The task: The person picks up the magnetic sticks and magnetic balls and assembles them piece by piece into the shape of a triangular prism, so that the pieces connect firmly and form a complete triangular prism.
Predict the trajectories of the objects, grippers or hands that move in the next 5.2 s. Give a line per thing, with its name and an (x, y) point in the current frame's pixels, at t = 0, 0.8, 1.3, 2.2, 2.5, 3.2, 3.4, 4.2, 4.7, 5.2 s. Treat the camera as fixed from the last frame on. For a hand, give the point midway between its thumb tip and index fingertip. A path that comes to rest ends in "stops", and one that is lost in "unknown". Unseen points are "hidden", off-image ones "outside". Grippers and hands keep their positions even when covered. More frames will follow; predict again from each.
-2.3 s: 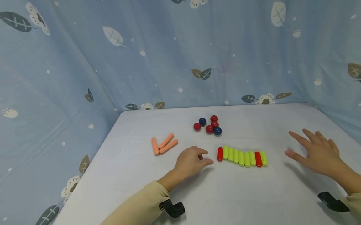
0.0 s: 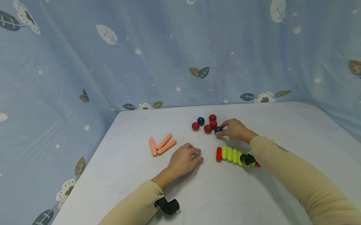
red magnetic stick: (219, 154) (219, 154) (215, 151) (191, 176) (191, 177) (197, 180) (199, 182) (194, 159) stops
blue magnetic ball: (218, 130) (277, 146) (286, 157) (213, 175) (201, 170) (196, 167) (195, 168) (182, 158) stops
left hand: (200, 156) (217, 159) (211, 155) (186, 183) (186, 183) (195, 169) (195, 170) (182, 161) stops
right hand: (219, 132) (278, 148) (288, 160) (213, 179) (201, 173) (199, 168) (203, 165) (222, 124) (213, 124) (218, 125)

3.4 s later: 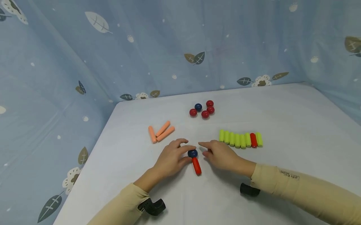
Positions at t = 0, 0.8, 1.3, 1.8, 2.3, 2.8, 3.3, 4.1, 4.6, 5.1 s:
red magnetic stick: (197, 166) (191, 145) (189, 143) (187, 143) (190, 149) (192, 160) (205, 165) stops
blue magnetic ball: (192, 153) (178, 144) (175, 140) (174, 142) (177, 148) (178, 159) (190, 161) (192, 158) stops
red magnetic ball: (210, 110) (210, 110) (210, 110) (213, 109) (208, 145) (206, 161) (219, 167) stops
left hand: (193, 155) (181, 148) (179, 147) (179, 147) (180, 151) (183, 160) (193, 165) (198, 165) (198, 165) (196, 162)
right hand: (200, 150) (218, 110) (210, 111) (214, 112) (209, 148) (207, 165) (231, 151) (262, 139) (264, 140) (269, 141)

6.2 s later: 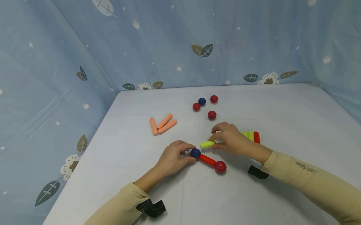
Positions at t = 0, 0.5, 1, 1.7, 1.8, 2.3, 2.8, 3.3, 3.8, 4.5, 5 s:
blue magnetic ball: (195, 153) (195, 153) (194, 156) (189, 158) stops
red magnetic ball: (221, 167) (221, 167) (221, 161) (216, 161) stops
lime green magnetic stick: (208, 144) (205, 147) (203, 146) (201, 148) (201, 148) (197, 148) stops
red magnetic ball: (212, 115) (212, 115) (212, 115) (212, 115) (212, 115) (212, 115) (212, 115) (211, 116) (211, 117) (205, 131) (205, 137)
left hand: (195, 156) (194, 156) (194, 156) (193, 159) (193, 159) (192, 160) (190, 159) stops
right hand: (211, 147) (208, 147) (207, 147) (205, 147) (205, 148) (214, 128) (214, 116) (210, 116) (210, 117) (204, 132) (204, 140)

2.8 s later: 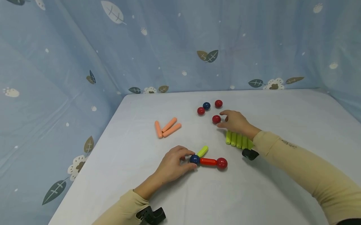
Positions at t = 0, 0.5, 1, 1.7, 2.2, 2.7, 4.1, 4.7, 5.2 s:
red magnetic stick: (208, 162) (208, 162) (208, 162) (208, 162) (208, 162) (208, 162) (200, 157) (200, 160) (200, 160)
blue magnetic ball: (195, 160) (195, 160) (195, 160) (195, 160) (195, 160) (195, 160) (186, 159) stops
red magnetic ball: (222, 163) (222, 163) (222, 163) (222, 163) (222, 163) (222, 163) (213, 155) (214, 160) (214, 160)
lime green magnetic stick: (202, 152) (202, 152) (202, 152) (202, 152) (202, 152) (202, 152) (193, 149) stops
red magnetic ball: (217, 119) (216, 120) (215, 120) (210, 134) (209, 141) (209, 144) (197, 140) (200, 142) (200, 142)
left hand: (195, 162) (191, 162) (191, 163) (192, 162) (192, 162) (192, 162) (188, 160) stops
right hand: (219, 120) (214, 120) (215, 121) (209, 135) (208, 143) (207, 146) (238, 135) (262, 145) (262, 146)

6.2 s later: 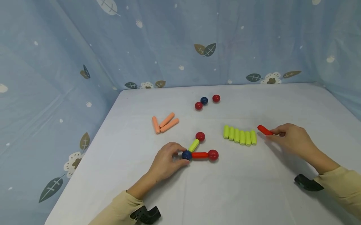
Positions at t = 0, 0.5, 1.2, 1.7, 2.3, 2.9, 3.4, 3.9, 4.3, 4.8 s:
red magnetic stick: (265, 131) (225, 137) (206, 142) (205, 143) (205, 144) (205, 146) (209, 148) (215, 150) stops
left hand: (186, 158) (186, 160) (185, 160) (186, 160) (186, 160) (187, 160) (190, 160) (193, 161) (194, 161) (196, 161)
right hand: (269, 138) (229, 144) (209, 149) (208, 150) (207, 151) (208, 153) (213, 156) (232, 135) (256, 135) (260, 136)

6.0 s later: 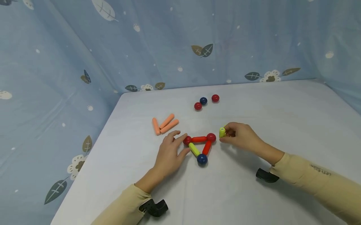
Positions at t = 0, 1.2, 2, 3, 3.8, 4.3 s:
red magnetic stick: (207, 148) (205, 149) (205, 149) (202, 138) stops
blue magnetic ball: (202, 159) (201, 161) (201, 161) (213, 144) (212, 145) (210, 150)
red magnetic ball: (211, 137) (209, 139) (209, 139) (193, 132) (193, 132) (199, 131)
lime green magnetic stick: (194, 149) (193, 151) (193, 151) (202, 149) (200, 149) (197, 148)
red magnetic ball: (187, 140) (186, 142) (186, 142) (190, 154) (188, 152) (185, 147)
red magnetic stick: (199, 139) (198, 141) (198, 141) (191, 142) (191, 141) (192, 139)
lime green magnetic stick: (222, 133) (210, 132) (209, 132) (192, 126) (192, 125) (199, 124)
lime green magnetic stick: (247, 136) (247, 136) (247, 136) (250, 132) (221, 130) (215, 138)
left hand: (188, 144) (185, 142) (185, 144) (191, 157) (190, 155) (186, 149)
right hand: (222, 137) (210, 136) (247, 135) (255, 138) (224, 134) (214, 145)

